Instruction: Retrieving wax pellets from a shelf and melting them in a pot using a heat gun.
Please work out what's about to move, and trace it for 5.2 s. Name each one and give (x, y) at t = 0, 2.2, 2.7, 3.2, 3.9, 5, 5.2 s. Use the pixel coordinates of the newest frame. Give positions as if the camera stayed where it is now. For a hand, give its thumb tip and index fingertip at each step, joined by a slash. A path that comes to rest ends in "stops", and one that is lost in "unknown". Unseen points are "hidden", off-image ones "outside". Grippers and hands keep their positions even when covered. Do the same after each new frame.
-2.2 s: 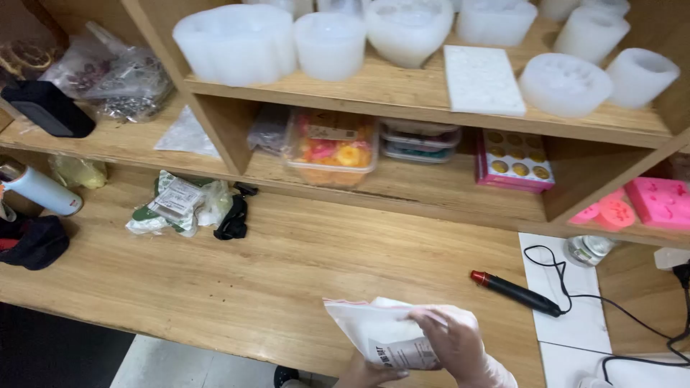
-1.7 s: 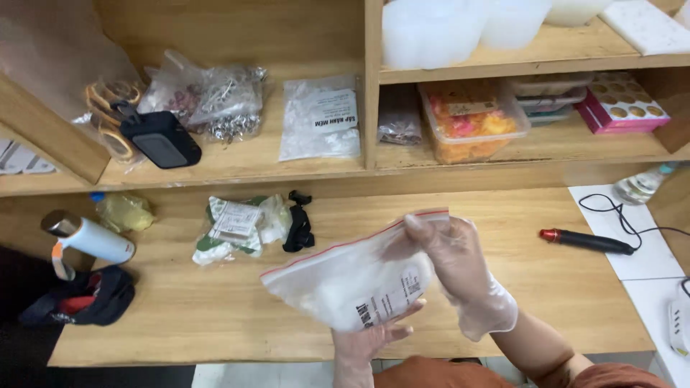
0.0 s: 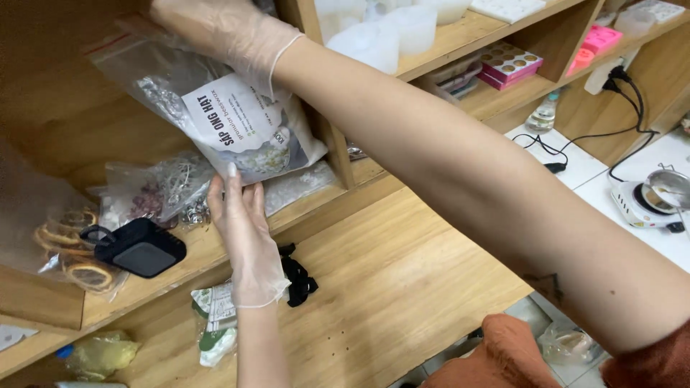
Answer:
zip bag of white wax pellets: (232, 119) (265, 107) stops
black portable speaker: (142, 248) (142, 248) (142, 248) (142, 248) (142, 248) outside outside
small bag of dried pink petals: (142, 197) (142, 197) (142, 197) (142, 197) (142, 197) (75, 198) (115, 181)
left hand: (237, 173)/(223, 172) (342, 193)/(317, 167) (286, 214)/(303, 180) (356, 204)/(327, 173) (199, 252)/(87, 317) (78, 384)/outside (94, 375)/outside

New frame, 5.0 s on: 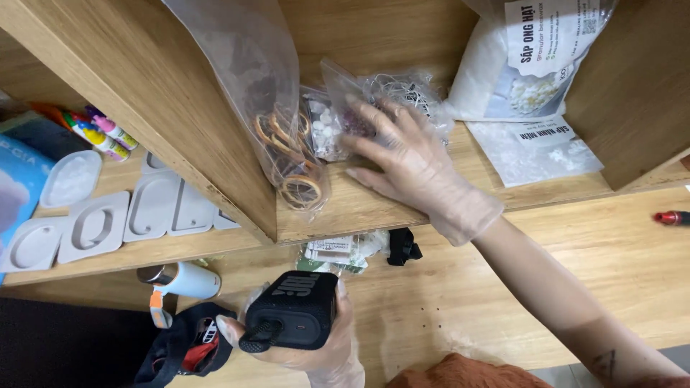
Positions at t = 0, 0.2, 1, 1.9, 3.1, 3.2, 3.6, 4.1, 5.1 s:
black portable speaker: (293, 309) (298, 304) (336, 294) (353, 287) (391, 263) (389, 242) (391, 185) (422, 160) (422, 160)
small bag of dried pink petals: (354, 111) (378, 99) (390, 75) (390, 75) (377, 97) (362, 100) (419, 106) stops
small bag of white round pieces: (322, 127) (322, 127) (354, 93) (379, 74) (323, 132) stops
left hand: (339, 285)/(225, 328) (346, 281)/(232, 317) (380, 271)/(283, 303) (403, 273)/(302, 287) (440, 254)/(358, 260) (444, 236)/(354, 239) (446, 183)/(357, 177) (454, 182)/(392, 173) (459, 114)/(444, 57)
right hand: (353, 170)/(347, 137) (386, 129)/(387, 107) (373, 117)/(387, 96) (417, 71)/(412, 76) (380, 105)/(365, 92) (365, 125)/(355, 117) (462, 160)/(462, 108) (466, 171)/(460, 113) (534, 186)/(531, 137)

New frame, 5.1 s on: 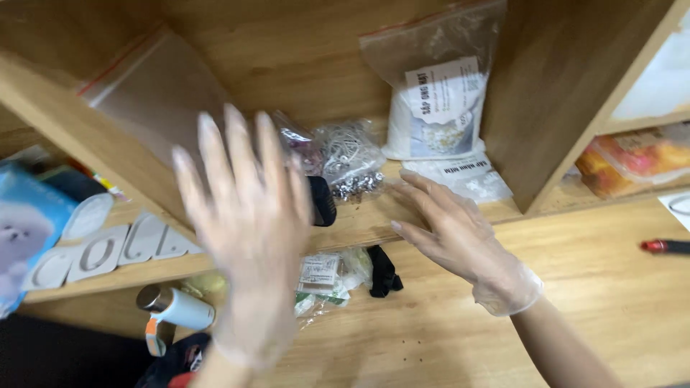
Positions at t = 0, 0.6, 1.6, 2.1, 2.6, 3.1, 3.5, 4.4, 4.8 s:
left hand: (296, 168)/(264, 124) outside/(681, 372) outside outside outside outside outside outside outside
right hand: (397, 229)/(398, 185) outside outside outside outside outside outside outside outside

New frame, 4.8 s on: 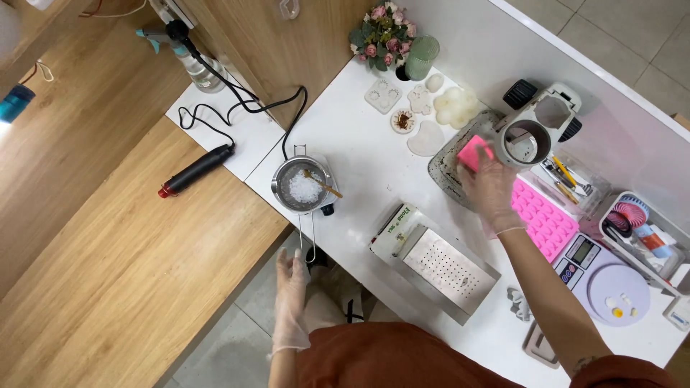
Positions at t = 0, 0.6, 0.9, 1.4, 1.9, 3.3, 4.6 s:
steel melting pot with wire handle: (301, 184) (316, 174) (314, 186) (304, 187) (312, 187) (311, 188) (306, 188)
small gold spoon: (322, 184) (325, 173) (302, 174) (307, 199) (320, 199) (316, 208) (324, 202)
left hand: (302, 252)/(282, 247) (323, 228)/(335, 226) (321, 241)/(334, 239) (303, 237)/(316, 237) (301, 235)/(315, 237) (301, 238)/(315, 240) (293, 232)/(306, 237)
right hand: (456, 170)/(481, 144) (347, 186)/(356, 182) (337, 171)/(335, 169) (336, 199)/(338, 200) (344, 197)/(344, 196) (335, 209)/(334, 207) (348, 211)/(343, 203)

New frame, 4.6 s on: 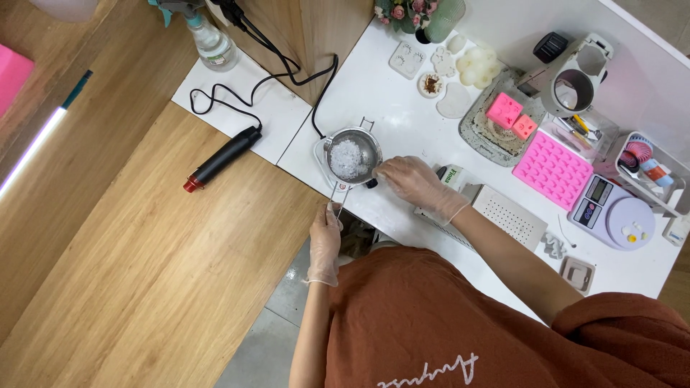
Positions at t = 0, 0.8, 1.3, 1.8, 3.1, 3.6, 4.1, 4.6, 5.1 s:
small gold spoon: (372, 168) (364, 154) (356, 162) (366, 171) (370, 155) (354, 156) (367, 178) (370, 160) (356, 155)
right hand: (381, 178)/(375, 170) (371, 171)/(362, 163) (363, 170)/(359, 164) (375, 173)/(375, 174) (377, 161)/(376, 159) (361, 171)/(358, 167) (372, 187)/(368, 183) (377, 164)/(376, 165) (364, 165)/(363, 163)

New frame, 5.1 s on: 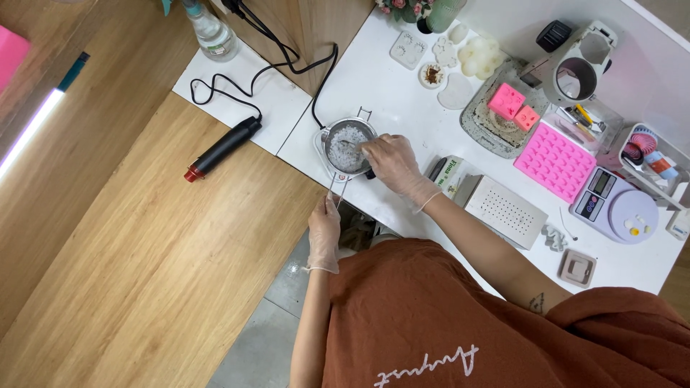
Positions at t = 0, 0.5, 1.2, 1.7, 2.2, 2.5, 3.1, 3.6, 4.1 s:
small gold spoon: (354, 143) (356, 162) (355, 150) (360, 142) (366, 165) (353, 156) (366, 159) (363, 142) (348, 157)
right hand: (362, 154)/(361, 152) (362, 169)/(360, 167) (362, 158)/(361, 156) (372, 152)/(369, 147) (380, 172)/(377, 168) (367, 162)/(360, 158) (375, 154)/(371, 159) (370, 150)/(367, 148) (360, 169)/(357, 160)

